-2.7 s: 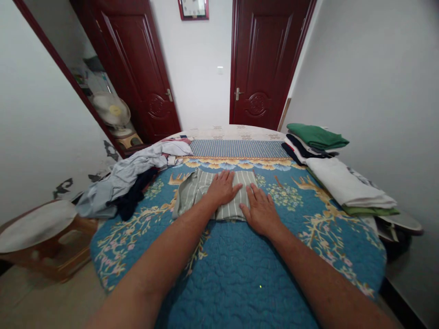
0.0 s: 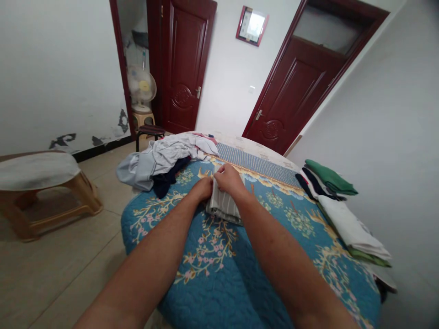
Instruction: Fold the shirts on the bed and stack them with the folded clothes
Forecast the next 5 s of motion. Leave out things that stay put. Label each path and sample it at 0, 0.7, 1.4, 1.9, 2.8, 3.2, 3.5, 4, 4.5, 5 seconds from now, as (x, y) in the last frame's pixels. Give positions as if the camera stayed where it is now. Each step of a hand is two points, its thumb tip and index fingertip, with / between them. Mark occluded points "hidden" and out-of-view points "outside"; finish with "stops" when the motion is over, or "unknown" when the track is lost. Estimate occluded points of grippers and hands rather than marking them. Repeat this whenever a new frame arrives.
gray-green polo shirt with white stripes: (224, 201) (222, 194) (225, 193) (243, 186) (259, 194) (244, 197) (246, 198) (250, 209) stops
right hand: (220, 175)/(220, 172) (227, 198)/(232, 186) (240, 199)/(236, 185) (263, 180)/(261, 170) (267, 192)/(261, 193) (249, 221)/(248, 224) (270, 195)/(268, 195) (273, 225)/(279, 231) (272, 207)/(269, 198) (271, 205)/(270, 200)

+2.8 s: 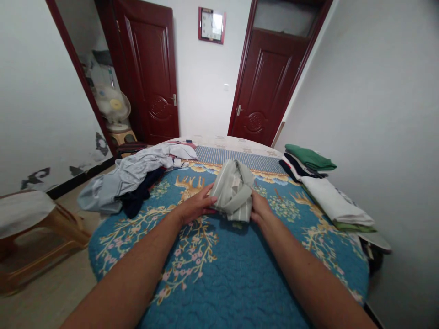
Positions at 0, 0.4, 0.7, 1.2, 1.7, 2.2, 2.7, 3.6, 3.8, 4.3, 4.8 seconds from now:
gray-green polo shirt with white stripes: (233, 192) (222, 198) (222, 198) (228, 209) (228, 210) stops
left hand: (218, 198)/(219, 185) (205, 185)/(196, 179) (208, 187)/(205, 186) (205, 183)/(202, 183) (209, 197)/(201, 201) (211, 195)/(207, 190) (207, 191)/(206, 186) (209, 188)/(216, 180) (227, 202)/(231, 190) (228, 199)/(220, 186) (226, 209)/(218, 192)
right hand: (245, 187)/(241, 189) (226, 221)/(227, 225) (249, 189)/(249, 189) (255, 219)/(262, 223) (251, 201)/(249, 192) (251, 199)/(251, 195) (251, 197)/(251, 191) (259, 195)/(258, 189) (248, 200)/(252, 188) (239, 204)/(245, 192) (235, 211)/(239, 196)

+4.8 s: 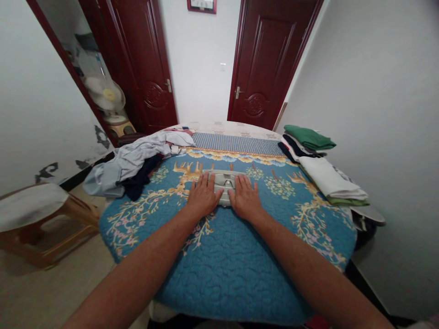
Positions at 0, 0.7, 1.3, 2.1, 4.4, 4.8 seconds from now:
left hand: (221, 191)/(214, 176) (221, 192)/(212, 175) (223, 191)/(212, 175) (223, 188)/(212, 172) (216, 194)/(223, 189) (224, 211)/(225, 189)
right hand: (230, 192)/(234, 178) (230, 193)/(233, 178) (230, 192)/(233, 179) (232, 189)/(235, 177) (236, 214)/(227, 202) (227, 212)/(224, 189)

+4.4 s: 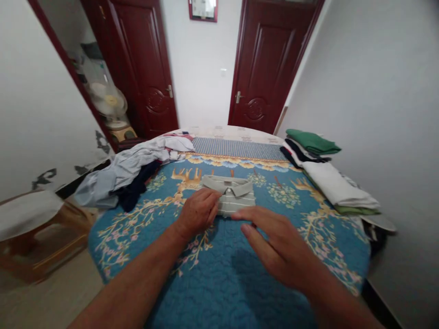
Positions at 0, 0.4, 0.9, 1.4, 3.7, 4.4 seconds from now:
left hand: (218, 204)/(225, 198) (227, 221)/(227, 197) (222, 226)/(216, 200) (214, 225)/(205, 202) (211, 187)/(209, 181) (207, 182)/(209, 174)
right hand: (240, 229)/(229, 216) (230, 223)/(226, 198) (230, 220)/(223, 201) (241, 215)/(241, 201) (248, 192)/(245, 192) (254, 190)/(247, 180)

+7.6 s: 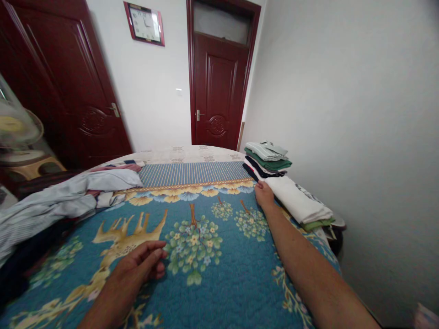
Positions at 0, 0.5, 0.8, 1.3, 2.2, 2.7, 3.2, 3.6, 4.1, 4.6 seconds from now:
white-gray pinstriped shirt: (51, 201) (51, 201) (51, 201) (31, 229) (164, 225) (167, 227) (189, 221) (183, 226) (180, 221) (168, 220)
left hand: (164, 249)/(164, 246) (67, 247)/(19, 250) (16, 259)/outside outside (165, 255)/(168, 239) (163, 268)/(163, 251) (149, 258)/(152, 258) (135, 248)/(135, 240) (175, 291)/(169, 275) (106, 280)/(129, 230)
right hand: (255, 185)/(254, 179) (240, 214)/(238, 207) (240, 215)/(240, 208) (241, 215)/(241, 208) (239, 215)/(238, 208) (186, 254)/(183, 238) (229, 215)/(230, 209) (221, 222)/(223, 214) (216, 229)/(221, 200) (199, 249)/(201, 213)

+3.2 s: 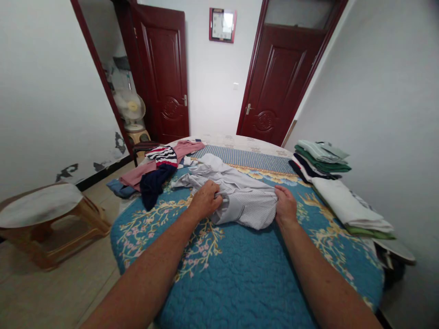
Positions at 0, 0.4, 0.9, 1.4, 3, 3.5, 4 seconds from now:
white-gray pinstriped shirt: (233, 192) (229, 194) (228, 189) (220, 186) (225, 189) (233, 188) (229, 189)
left hand: (218, 196)/(219, 197) (212, 187)/(213, 182) (230, 221)/(227, 211) (213, 188)/(215, 174) (193, 179)/(182, 168) (192, 180)/(190, 171) unknown
right hand: (274, 190)/(275, 187) (268, 191)/(269, 188) (264, 195)/(269, 178) (246, 205)/(252, 183) (272, 193)/(273, 185) (281, 187)/(277, 189) (295, 187)/(299, 179)

